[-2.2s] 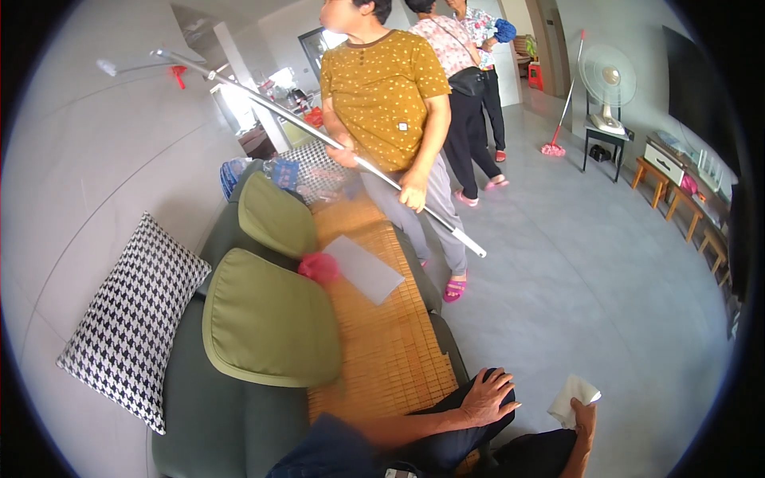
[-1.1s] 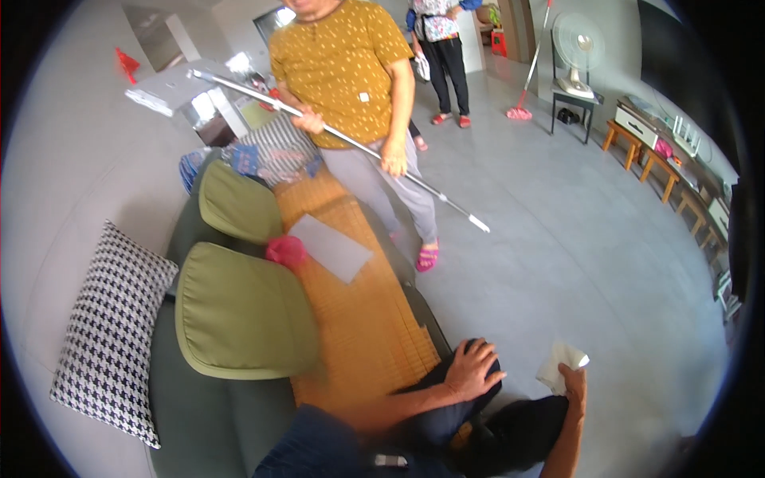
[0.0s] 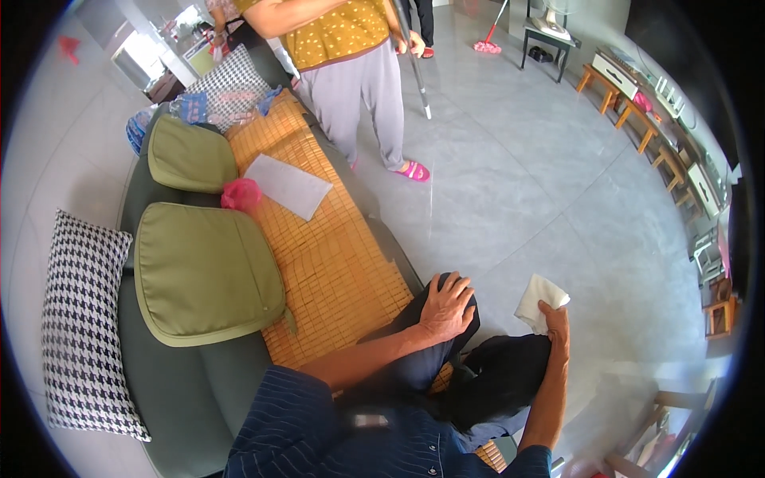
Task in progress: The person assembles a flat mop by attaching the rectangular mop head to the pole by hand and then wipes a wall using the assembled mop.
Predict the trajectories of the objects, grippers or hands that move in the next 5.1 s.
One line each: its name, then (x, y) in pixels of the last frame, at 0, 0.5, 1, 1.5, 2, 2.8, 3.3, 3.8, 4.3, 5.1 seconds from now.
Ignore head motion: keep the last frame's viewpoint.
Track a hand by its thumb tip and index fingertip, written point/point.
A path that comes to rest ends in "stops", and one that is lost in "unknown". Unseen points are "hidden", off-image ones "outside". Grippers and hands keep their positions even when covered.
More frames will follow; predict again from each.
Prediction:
left hand: (472, 308)/(472, 290) (465, 308)/(468, 293) (469, 308)/(472, 292) (464, 309)/(466, 293) (465, 304)/(466, 287) (468, 309)/(468, 291) (469, 309)/(468, 291) (463, 309)/(463, 291) (463, 309)/(461, 291) (454, 308)/(453, 291)

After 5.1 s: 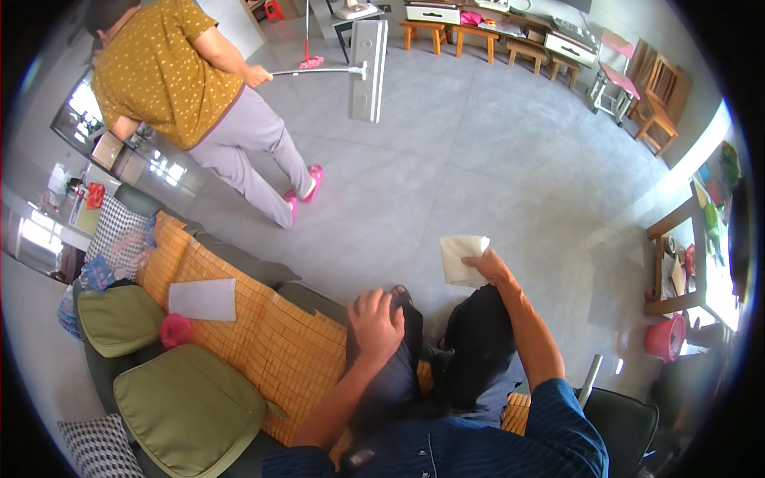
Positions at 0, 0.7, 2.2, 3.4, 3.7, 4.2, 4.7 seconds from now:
folded white cloth: (464, 259) (474, 254) (475, 252) (477, 253) (482, 247) (476, 242) (462, 257)
right hand: (463, 259)/(464, 249) (472, 255)/(472, 244) (474, 254)/(474, 242) (475, 255)/(474, 244) (478, 250)/(477, 239) (475, 245)/(469, 237) (465, 256)/(462, 243)

